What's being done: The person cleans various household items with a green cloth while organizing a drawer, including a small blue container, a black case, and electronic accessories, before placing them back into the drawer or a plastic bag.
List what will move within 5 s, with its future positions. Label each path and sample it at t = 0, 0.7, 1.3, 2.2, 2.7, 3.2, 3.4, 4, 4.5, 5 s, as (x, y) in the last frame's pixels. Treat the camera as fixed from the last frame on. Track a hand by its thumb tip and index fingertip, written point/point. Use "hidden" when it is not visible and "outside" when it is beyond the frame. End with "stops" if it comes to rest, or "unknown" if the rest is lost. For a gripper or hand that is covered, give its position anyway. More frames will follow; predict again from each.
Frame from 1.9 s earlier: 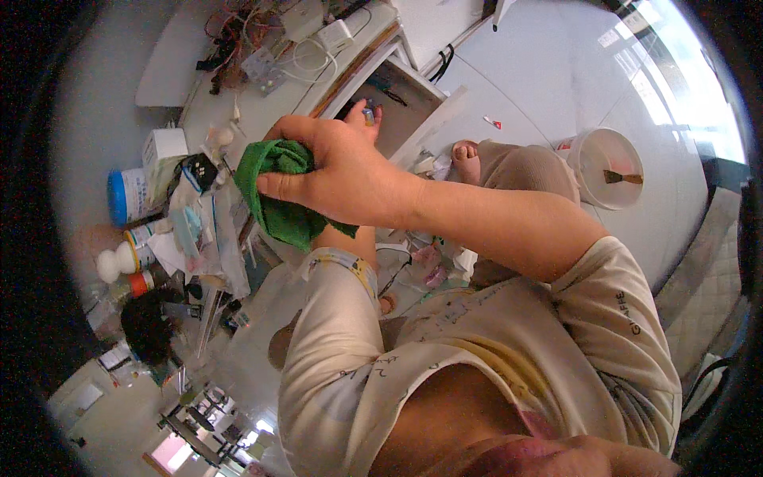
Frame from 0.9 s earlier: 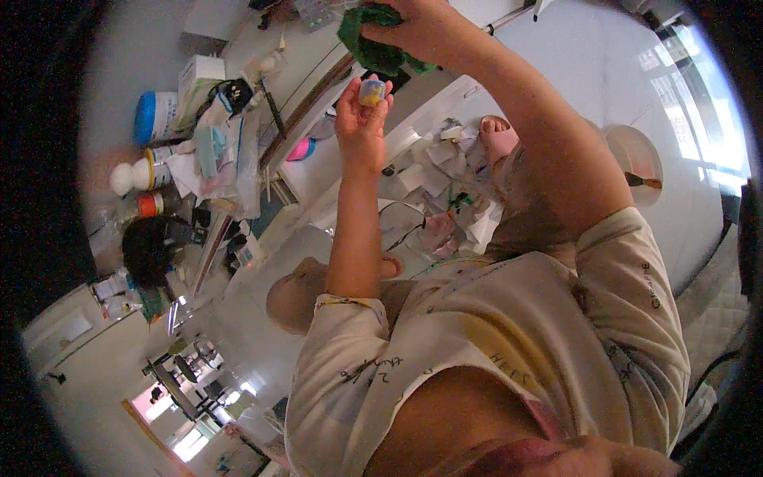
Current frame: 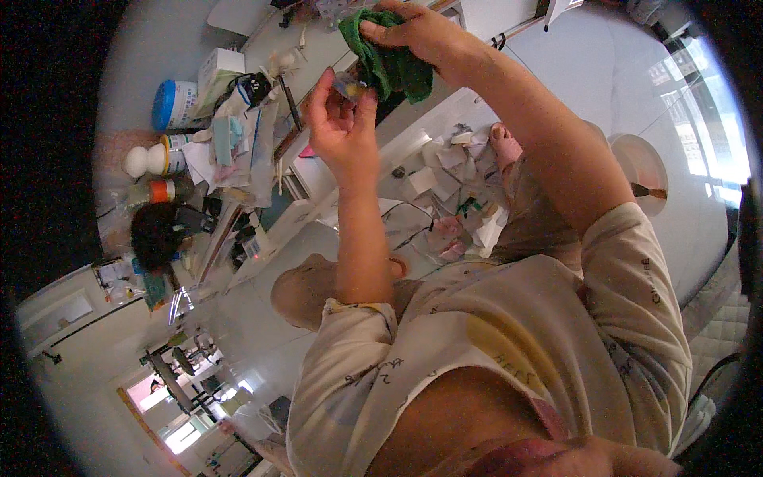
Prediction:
green cloth: (386, 57) (387, 64) (387, 65) (454, 8) (403, 42) (396, 60) (397, 64) (397, 62) (349, 70) (329, 88)
small translucent blue container: (349, 86) (358, 85) (358, 86) (426, 80) hidden hidden hidden hidden hidden hidden
left hand: (373, 94)/(328, 75) (374, 103)/(320, 80) (382, 100)/(329, 94) (416, 72)/(420, 77) (419, 68)/(426, 69) (415, 64)/(426, 62) (418, 64)/(431, 62) (415, 50)/(433, 46) (409, 161)/(408, 148) (243, 143)/(222, 140)
right hand: (363, 32)/(371, 25) (364, 52)/(364, 31) (368, 55)/(370, 25) outside (381, 37)/(395, 25) (375, 55)/(385, 36) (375, 58)/(387, 41) (375, 57)/(379, 39) (324, 55)/(336, 38) (307, 79)/(315, 63)

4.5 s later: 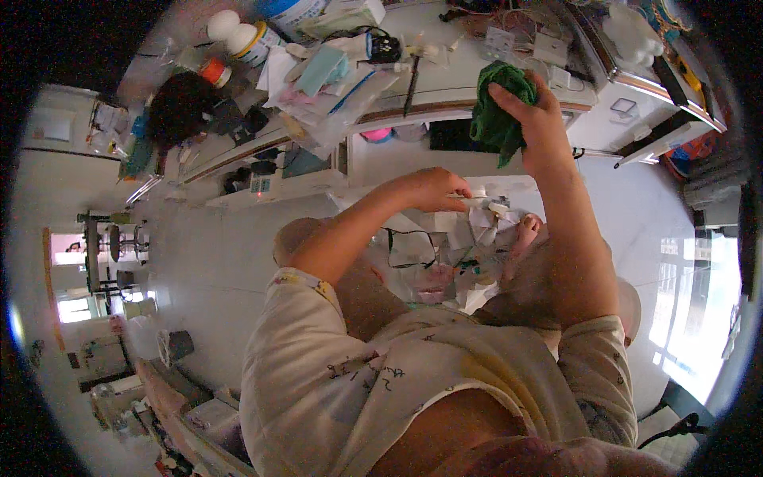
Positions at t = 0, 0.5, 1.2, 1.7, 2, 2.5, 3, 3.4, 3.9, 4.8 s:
green cloth: (501, 110) (469, 108) (450, 107) (456, 110) (432, 141) (473, 107) (465, 106) (444, 113) stops
light blue paper booklet: (320, 69) (327, 68) (293, 67) (320, 70) (402, 105) (459, 206) (471, 234) stops
round light blue timer: hidden (318, 71) (318, 71) (318, 71) (318, 71) (318, 71) (318, 71) (333, 65) (321, 61) (281, 121)
left hand: (464, 205)/(468, 193) (333, 87)/(316, 70) (277, 83)/(278, 78) (296, 90)/(299, 88) (366, 120)/(365, 116) (430, 193)/(428, 189) (401, 115)/(396, 110) (352, 72)/(319, 57) (305, 66)/(324, 54) (293, 125)/(271, 124)
right hand: (499, 85)/(505, 76) (461, 87)/(469, 78) (440, 90)/(449, 80) (441, 99)/(447, 78) (418, 132)/(412, 80) (457, 93)/(460, 79) (451, 91)/(463, 76) (429, 101)/(444, 84) stops

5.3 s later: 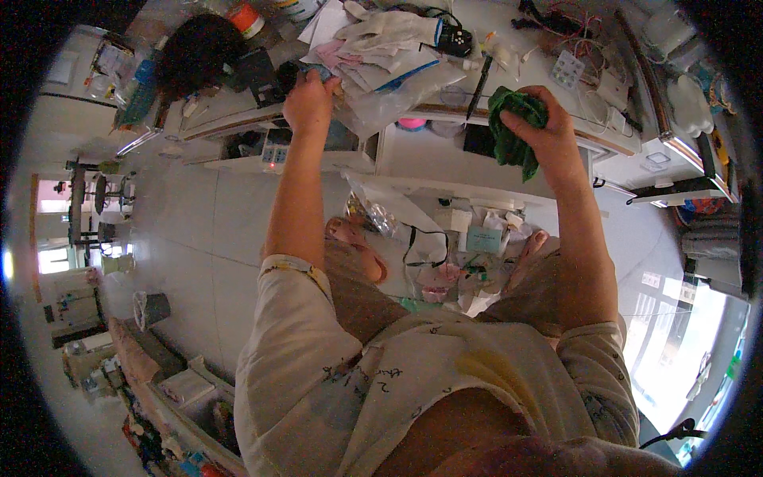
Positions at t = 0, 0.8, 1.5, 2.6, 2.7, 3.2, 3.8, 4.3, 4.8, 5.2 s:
green cloth: (515, 129) (518, 127) (508, 133) (478, 183) (490, 190) (454, 195) (440, 213) (458, 231) (478, 198) (469, 136)
small wooden-handled brush: hidden hidden (288, 72) (570, 112) (673, 113) (590, 353) (586, 347) hidden hidden hidden
left hand: (336, 83)/(313, 81) (338, 91)/(326, 83) (264, 90)/(261, 81) (483, 160)/(489, 151) (489, 173)/(493, 163) (454, 176)/(460, 172) (441, 195)/(448, 190) (460, 211)/(464, 206) (479, 171)/(484, 168) (456, 110)/(464, 104)
right hand: (502, 116)/(514, 98) (506, 115)/(519, 97) (498, 121)/(506, 100) (540, 108)/(532, 100) (624, 100)/(615, 94) (599, 365)/(599, 364) (587, 359)/(590, 357) (592, 355)/(597, 345) (652, 298)/(654, 294) (519, 157)/(520, 114)

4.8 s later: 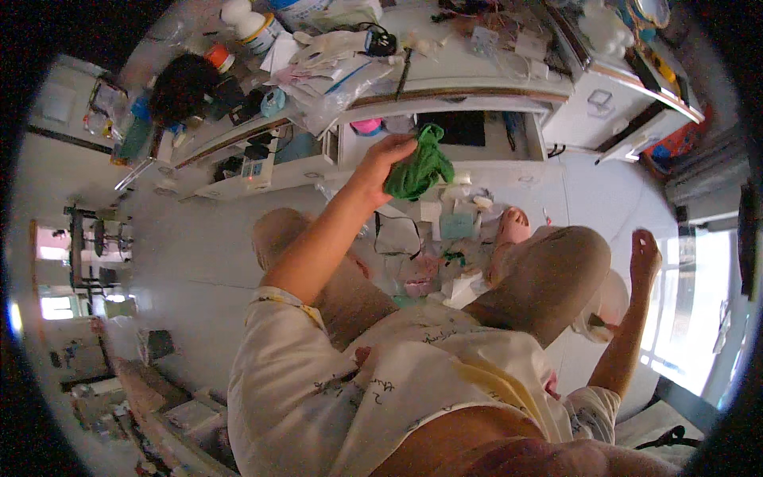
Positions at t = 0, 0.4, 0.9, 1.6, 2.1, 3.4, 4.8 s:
green cloth: (418, 165) (396, 113) (380, 85) (316, 101) (300, 112) (314, 127) (335, 123)
left hand: (412, 140)/(419, 139) (381, 94)/(388, 89) (373, 79)/(374, 69) (290, 93)/(304, 84) (274, 98)/(289, 87) (299, 104)/(304, 99) (322, 100)/(328, 99)
right hand: (637, 233)/(639, 230) (439, 116)/(431, 82) (385, 93)/(386, 67) (387, 67)/(386, 57) (389, 63)/(389, 53) (342, 76)/(339, 55) (379, 20)/outside

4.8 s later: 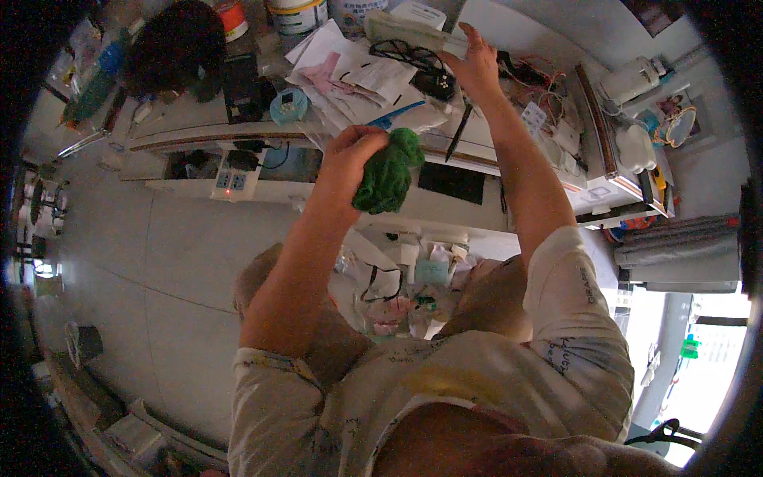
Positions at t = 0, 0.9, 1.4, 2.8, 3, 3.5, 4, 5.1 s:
green cloth: (387, 171) (363, 190) (370, 193) (365, 178) (374, 176) (368, 183) (347, 245) (387, 323)
green-striped white packet: (411, 35) (352, 75) (347, 76) (353, 87) (349, 115) (367, 130) (393, 206) (433, 311)
stack of white and pink papers: (352, 75) (352, 75) (318, 70) (318, 84) (322, 106) (347, 103) (330, 193) (431, 289)
clear zip bag with blue strip: (399, 116) (399, 116) (399, 116) (355, 131) (375, 135) (437, 149) stops
left hand: (382, 137)/(383, 134) (359, 160)/(337, 147) (369, 162)/(355, 146) (366, 138)/(352, 131) (366, 121)/(370, 115) (355, 144)/(367, 137) (356, 195)/(357, 180) (420, 304)/(419, 284)
right hand: (443, 50)/(459, 27) (374, 112)/(374, 73) (370, 119)/(365, 88) (412, 116)/(395, 98) (412, 145)/(391, 128) (412, 176)/(389, 150) (460, 152)/(470, 116) (445, 297)/(444, 270)

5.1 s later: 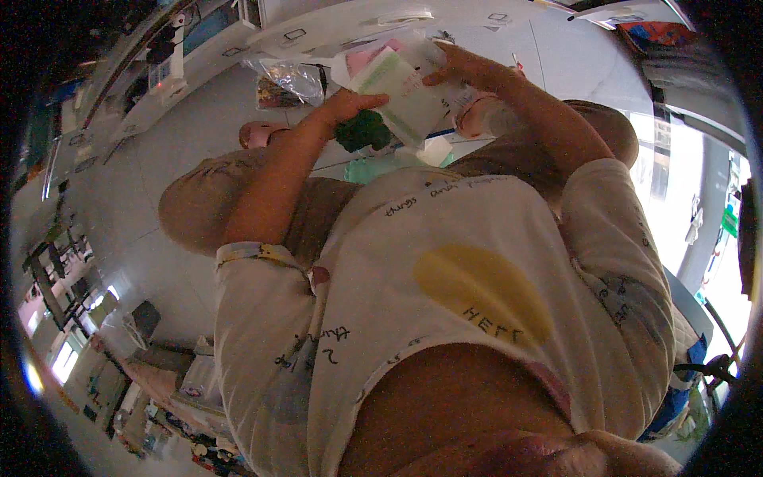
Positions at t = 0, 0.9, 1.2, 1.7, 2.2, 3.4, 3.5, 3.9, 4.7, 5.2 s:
green cloth: (362, 131) (334, 145) (319, 138) (289, 124) (291, 118) (346, 103) (345, 107) (353, 108) (348, 130) (216, 162)
green-striped white packet: (401, 93) (426, 96) (429, 101) (412, 114) (396, 124) stops
stack of white and pink papers: (379, 62) (413, 68) (422, 73) (422, 93) (428, 100) stops
short black cable: (349, 92) (349, 92) (339, 100) (328, 87) (322, 92) (353, 76) (350, 78) (354, 77) (350, 87) (401, 439)
crinkled clear plastic bag: (290, 81) (290, 81) (283, 83) (268, 68) (266, 65) (279, 64) (275, 68) (275, 70) (275, 93) hidden
left hand: (391, 96)/(389, 79) (350, 121)/(344, 97) (303, 125)/(301, 117) (285, 98)/(279, 97) (288, 93)/(281, 91) (348, 82)/(345, 73) (350, 85)/(345, 77) (359, 83)/(357, 75) (359, 101)/(356, 88) (162, 96)/(81, 66)
right hand: (427, 86)/(420, 61) (441, 91)/(437, 78) (466, 95)/(468, 82) (431, 102)/(431, 86) (378, 118)/(356, 102) unknown

